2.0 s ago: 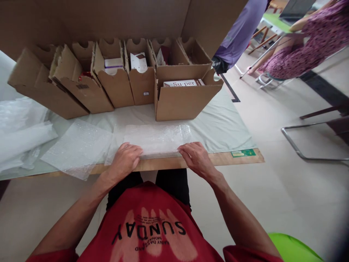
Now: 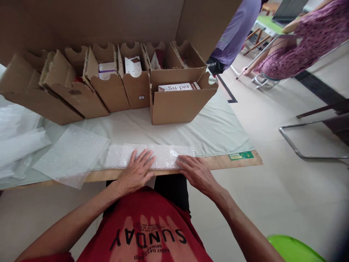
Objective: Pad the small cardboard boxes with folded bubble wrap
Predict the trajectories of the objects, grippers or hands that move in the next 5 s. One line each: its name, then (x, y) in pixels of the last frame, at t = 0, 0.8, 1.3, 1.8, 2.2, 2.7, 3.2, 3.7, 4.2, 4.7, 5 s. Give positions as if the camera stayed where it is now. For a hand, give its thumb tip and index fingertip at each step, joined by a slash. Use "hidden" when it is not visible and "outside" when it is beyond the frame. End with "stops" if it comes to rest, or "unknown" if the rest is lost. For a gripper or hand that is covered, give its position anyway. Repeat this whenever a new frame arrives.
bubble wrap sheet: (153, 156) (150, 141) (140, 137) (138, 139) (142, 142) (141, 141) (141, 140) (141, 137) (140, 145) (139, 143) (140, 142)
left hand: (151, 172)/(156, 159) (130, 137)/(142, 134) (140, 165)/(150, 155) (135, 160)/(139, 158) (133, 153)/(135, 151) (131, 152)/(129, 144) (130, 150)/(130, 142) (133, 153)/(134, 142) (131, 158)/(134, 153) (133, 146)/(132, 140) (124, 148)/(122, 143)
right hand: (181, 168)/(175, 163) (185, 161)/(181, 162) (153, 166)/(151, 168) (155, 170)/(154, 143) (147, 150)/(149, 153) (147, 147)/(148, 142) (148, 145)/(150, 135) (145, 158)/(140, 154) (145, 157)/(144, 152) (144, 157)/(139, 149) (146, 147)/(143, 142)

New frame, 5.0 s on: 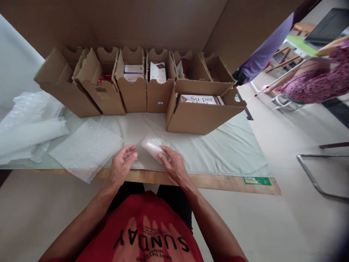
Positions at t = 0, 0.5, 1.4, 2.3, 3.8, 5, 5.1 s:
bubble wrap sheet: (154, 148) (155, 168) (197, 93) (183, 91) hidden (179, 103) (179, 103)
left hand: (139, 152)/(136, 145) (155, 172)/(153, 151) (155, 154)/(160, 150) (157, 157)/(162, 154) (157, 159)/(162, 155) (181, 122)/(173, 107) (183, 120)/(175, 108)
right hand: (159, 154)/(156, 148) (161, 171)/(161, 151) (206, 82)/(207, 83) (185, 88)/(185, 81) (177, 103)/(175, 104) (220, 122)/(224, 111) (218, 122)/(219, 114)

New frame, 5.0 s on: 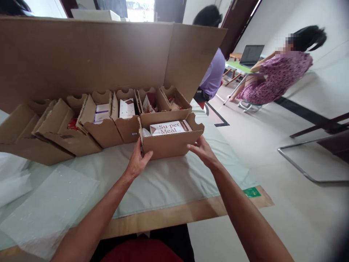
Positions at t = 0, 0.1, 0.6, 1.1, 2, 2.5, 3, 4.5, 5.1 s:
bubble wrap sheet: (146, 132) (146, 132) (126, 153) (112, 169) hidden hidden hidden hidden hidden
cardboard box with Su-per Meal carton: (170, 138) (169, 138) (158, 157) (158, 166) (229, 159) (228, 153) hidden (193, 107) (193, 107)
cardboard box with red snack bag: (176, 100) (176, 100) (176, 100) (176, 100) (176, 100) (176, 100) (176, 100) (177, 112) (187, 144)
left hand: (151, 150)/(143, 136) (152, 149)/(145, 136) (132, 177)/(129, 160) (115, 193)/(115, 171) (201, 145)/(198, 131) (195, 159)/(190, 143) (194, 163)/(192, 148) (179, 187)/(184, 174) (142, 193)/(145, 180)
right hand: (186, 144)/(188, 132) (184, 144)/(185, 135) (180, 176)/(182, 165) (173, 188)/(177, 174) (224, 185)/(245, 178) (223, 179)/(250, 165) unknown

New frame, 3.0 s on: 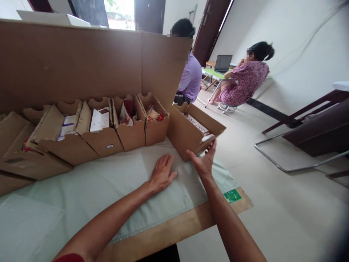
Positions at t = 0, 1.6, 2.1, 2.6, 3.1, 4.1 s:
cardboard box with red snack bag: (154, 119) (154, 119) (161, 154) (170, 204) (150, 211) (136, 146)
square bubble wrap sheet: (26, 229) (26, 229) (26, 229) (26, 229) (26, 229) (6, 244)
left hand: (176, 170)/(173, 155) (160, 200)/(165, 185) (116, 215)/(120, 198) (133, 207)/(131, 175) (101, 246)/(91, 212) (44, 242)/(44, 222)

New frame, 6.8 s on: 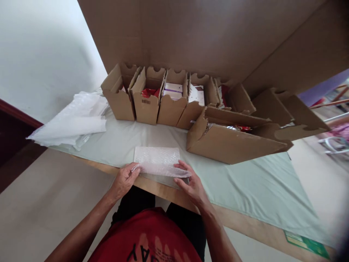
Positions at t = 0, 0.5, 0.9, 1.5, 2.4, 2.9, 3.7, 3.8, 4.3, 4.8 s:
square bubble wrap sheet: (158, 162) (160, 161) (160, 162) (156, 155) (144, 146) (148, 147) (153, 130) (151, 125) (89, 125) (89, 125)
long folded bubble wrap sheet: (76, 127) (76, 127) (76, 127) (76, 127) (85, 127) (101, 145) (107, 147) (115, 149) (127, 151) (137, 156)
left hand: (139, 168)/(140, 171) (139, 163)/(140, 161) (139, 163)/(138, 155) (130, 158)/(134, 147) (95, 132)/(100, 129) (105, 161)/(112, 155) (111, 159)/(117, 152) (121, 160)/(128, 153) (136, 165)/(138, 157) (113, 153)/(110, 143)
right hand: (176, 177)/(177, 165) (177, 165)/(177, 169) (179, 165)/(181, 160) (170, 156)/(172, 150) (155, 149)/(160, 142) (150, 153)/(159, 141) (160, 136)/(160, 138) (157, 131)/(158, 133) (126, 130)/(125, 126) (161, 153)/(161, 154)

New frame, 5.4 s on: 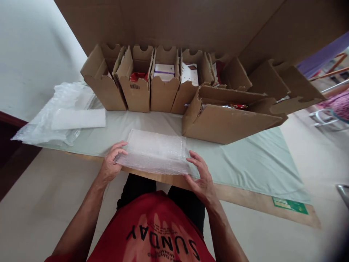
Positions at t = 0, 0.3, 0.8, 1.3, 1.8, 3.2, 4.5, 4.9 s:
long folded bubble wrap sheet: (155, 152) (152, 155) (154, 152) (155, 152) (155, 152) (159, 155) (145, 134) (141, 134)
left hand: (121, 160)/(127, 156) (122, 162)/(128, 160) (127, 152)/(126, 155) (129, 149)/(128, 150) (129, 150)/(125, 146) (132, 175)/(132, 156) (104, 135)/(104, 131) (124, 146)/(126, 140)
right hand: (186, 172)/(185, 160) (181, 173)/(173, 166) (178, 158)/(178, 160) (180, 153)/(183, 147) (180, 153)/(185, 144) (161, 176)/(154, 170) (158, 160)/(151, 155) (162, 134)/(159, 126)

